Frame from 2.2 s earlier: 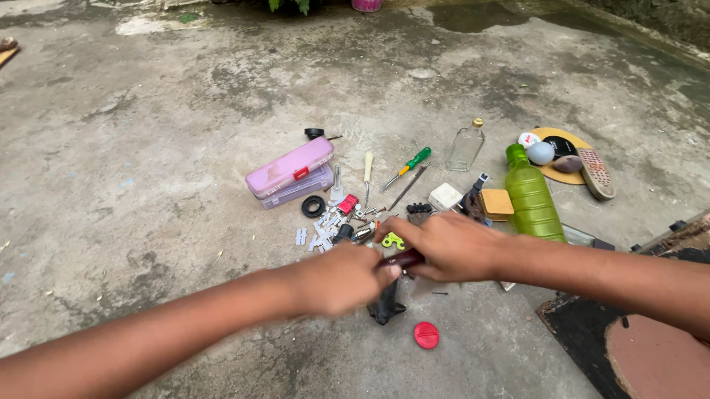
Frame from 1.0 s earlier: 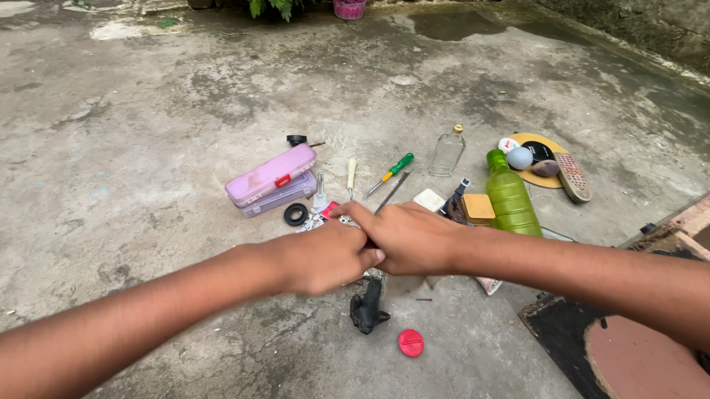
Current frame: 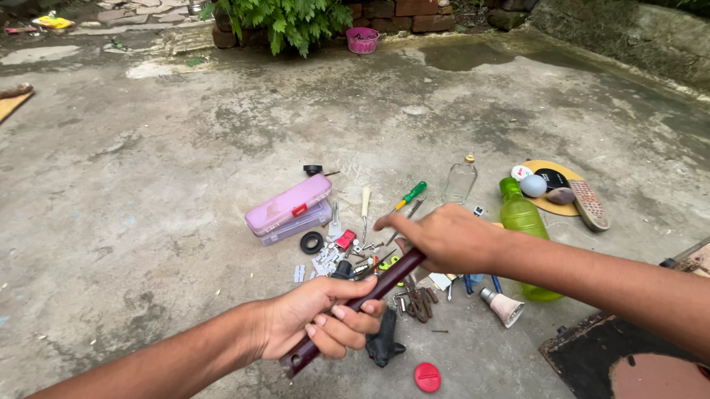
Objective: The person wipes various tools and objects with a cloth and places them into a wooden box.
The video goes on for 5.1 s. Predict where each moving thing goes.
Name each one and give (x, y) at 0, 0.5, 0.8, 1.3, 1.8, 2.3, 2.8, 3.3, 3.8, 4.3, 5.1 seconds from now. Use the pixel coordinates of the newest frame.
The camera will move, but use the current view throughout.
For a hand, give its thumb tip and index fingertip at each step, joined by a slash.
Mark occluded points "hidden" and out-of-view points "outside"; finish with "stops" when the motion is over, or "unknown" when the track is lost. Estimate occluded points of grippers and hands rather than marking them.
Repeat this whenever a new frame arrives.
dark maroon tube: (371, 297) (356, 279) (391, 273) (427, 281) (409, 275) (431, 277) (415, 274) (407, 271) (380, 281) (363, 273) (361, 265)
stained white and orange cloth: (425, 272) (403, 249) (364, 255) (409, 284) (409, 267) (397, 294) (391, 284) (389, 279) (443, 308) (431, 287) (409, 292)
left hand: (373, 281)/(359, 307) (360, 268)/(365, 287) (397, 270)/(411, 283) (366, 255)/(374, 207) (382, 273)/(360, 258) (357, 279)/(362, 262) (373, 282)/(353, 309) (372, 291)/(342, 311) (365, 300)/(337, 288) (358, 290)/(326, 288) (365, 284)/(349, 256)
right hand: (406, 256)/(382, 224) (411, 225)/(407, 228) (381, 258)/(391, 257) (387, 264)/(380, 254) (401, 234)/(376, 254) (393, 293)/(388, 293) (394, 306)/(400, 268) (392, 301)/(386, 269) (406, 307)/(416, 305) (412, 298)/(426, 292) (380, 293)/(392, 292)

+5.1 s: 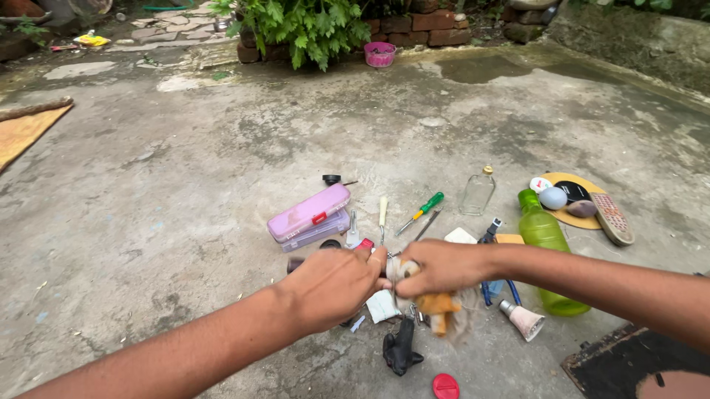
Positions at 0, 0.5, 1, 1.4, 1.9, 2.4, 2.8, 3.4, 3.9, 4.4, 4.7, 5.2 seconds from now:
dark maroon tube: (383, 269) (387, 265) (370, 277) (398, 273) (378, 280) (399, 267) (388, 267) (350, 247) (393, 254) (388, 247) (384, 248) (367, 273)
stained white and orange cloth: (430, 297) (413, 268) (425, 258) (466, 302) (444, 253) (472, 285) (458, 256) (498, 211) (407, 251) (440, 237) (434, 236) (425, 251)
left hand: (387, 287)/(372, 260) (396, 271)/(369, 294) (393, 268)/(374, 305) (384, 286)/(354, 275) (392, 259)/(367, 290) (393, 282)/(361, 273) (404, 260)/(371, 285) (358, 261)/(333, 246) (395, 265)/(372, 253) (393, 266)/(361, 256) (393, 265)/(360, 261) (379, 289)/(341, 290)
right hand: (402, 297)/(413, 297) (420, 282)/(416, 265) (421, 278)/(417, 244) (440, 302)/(447, 304) (435, 276)/(439, 233) (458, 291)/(460, 287) (462, 277)/(457, 254) (486, 217)/(480, 219) (414, 278)/(403, 227) (438, 256)/(431, 239) (442, 254)/(430, 239) (420, 283)/(395, 236)

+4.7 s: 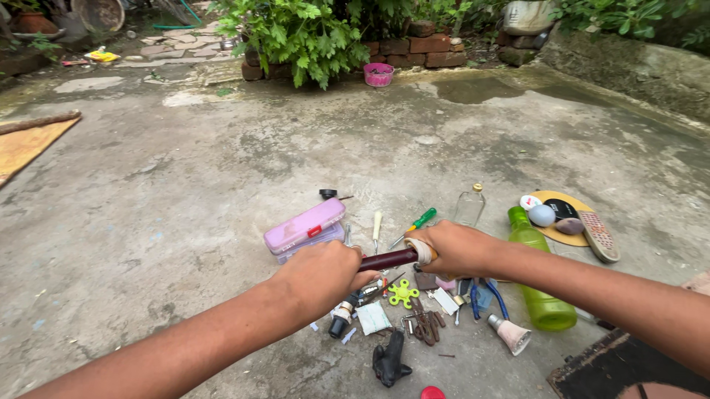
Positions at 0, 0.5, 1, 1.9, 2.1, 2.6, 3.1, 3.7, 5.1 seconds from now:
dark maroon tube: (372, 263) (351, 285) (367, 350) (511, 377) outside outside outside (446, 364) outside
stained white and orange cloth: (420, 252) (406, 266) (402, 366) (690, 361) outside outside outside (543, 375) (482, 354)
left hand: (377, 279)/(347, 275) (362, 302)/(327, 302) (386, 364)/(360, 354) outside/(463, 396) outside outside outside (461, 349)/(453, 383) (445, 371)/outside
right hand: (428, 270)/(417, 255) (400, 296)/(378, 250) (412, 389)/(384, 359) (679, 382)/(657, 330) outside outside outside (584, 341)/(537, 327) (470, 351)/(447, 351)

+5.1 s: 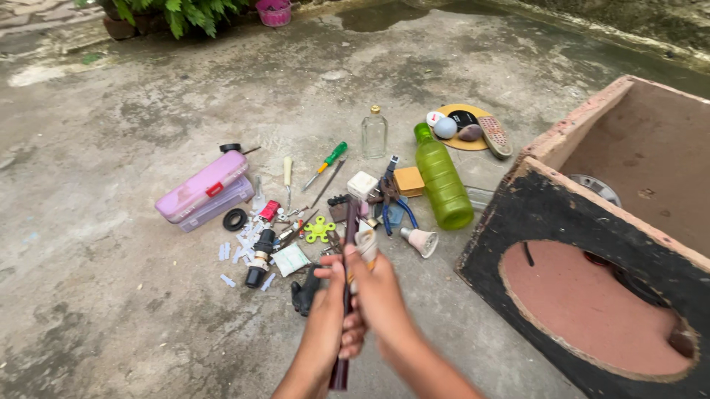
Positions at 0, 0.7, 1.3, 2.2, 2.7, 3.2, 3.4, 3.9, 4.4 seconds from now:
dark maroon tube: (346, 294) (371, 287) (384, 292) (369, 260) (336, 269) (313, 263) (330, 267) (333, 265) (318, 260)
stained white and orange cloth: (365, 246) (388, 222) (385, 231) (382, 231) (358, 277) (332, 278) (359, 288) (458, 258) (384, 284)
left hand: (332, 269)/(351, 305) (356, 281)/(365, 324) (387, 295)/(368, 317) (375, 270)/(365, 240) (339, 273)/(335, 252) (305, 260)/(297, 243) (307, 263)/(302, 245) (260, 250)/(267, 228) (263, 236)/(274, 215)
right hand: (350, 245)/(336, 253) (386, 193)/(365, 194) (374, 221)/(360, 219) (375, 229)/(366, 237) (356, 266)/(346, 247) (320, 286)/(323, 254) (344, 292)/(344, 259) (434, 255)/(433, 254) (378, 279)/(374, 272)

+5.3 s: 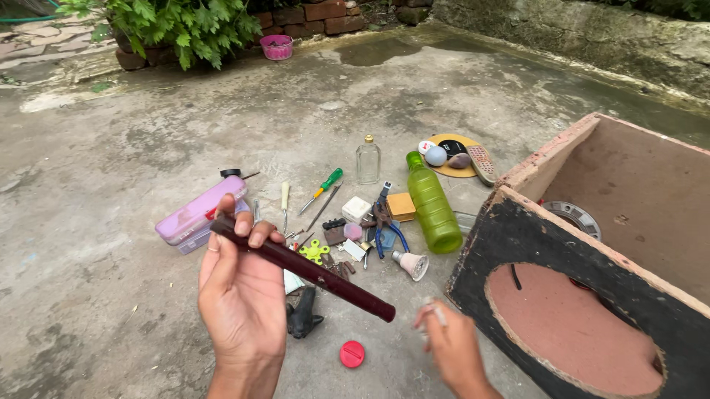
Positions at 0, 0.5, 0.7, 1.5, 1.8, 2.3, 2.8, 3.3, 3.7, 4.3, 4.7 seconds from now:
dark maroon tube: (304, 269) (318, 276) (322, 271) outside outside outside outside outside outside outside outside
stained white and orange cloth: (433, 317) (391, 307) (445, 314) outside outside outside outside outside outside outside outside
left hand: (221, 232)/(233, 201) (245, 242)/(254, 210) (225, 237)/(226, 208) (490, 218)/(494, 191) (699, 245)/(699, 195) outside outside outside outside outside outside
right hand: (418, 300)/(410, 324) (378, 297)/(382, 293) (432, 297)/(423, 313) outside outside outside outside outside outside outside outside

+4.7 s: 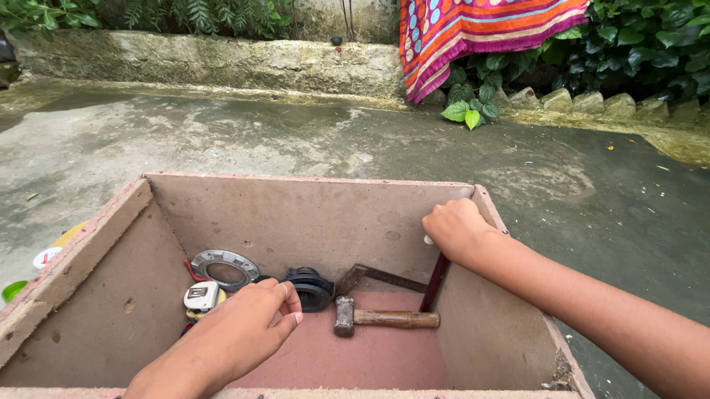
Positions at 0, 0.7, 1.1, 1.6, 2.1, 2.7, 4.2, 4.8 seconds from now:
dark maroon tube: (439, 272) (396, 369) hidden hidden hidden hidden hidden hidden
stained white and orange cloth: (430, 238) (224, 285) hidden outside outside outside outside outside
left hand: (299, 317)/(292, 313) outside outside outside outside outside outside unknown
right hand: (446, 235)/(447, 236) (198, 308)/(211, 292) outside outside outside outside outside outside

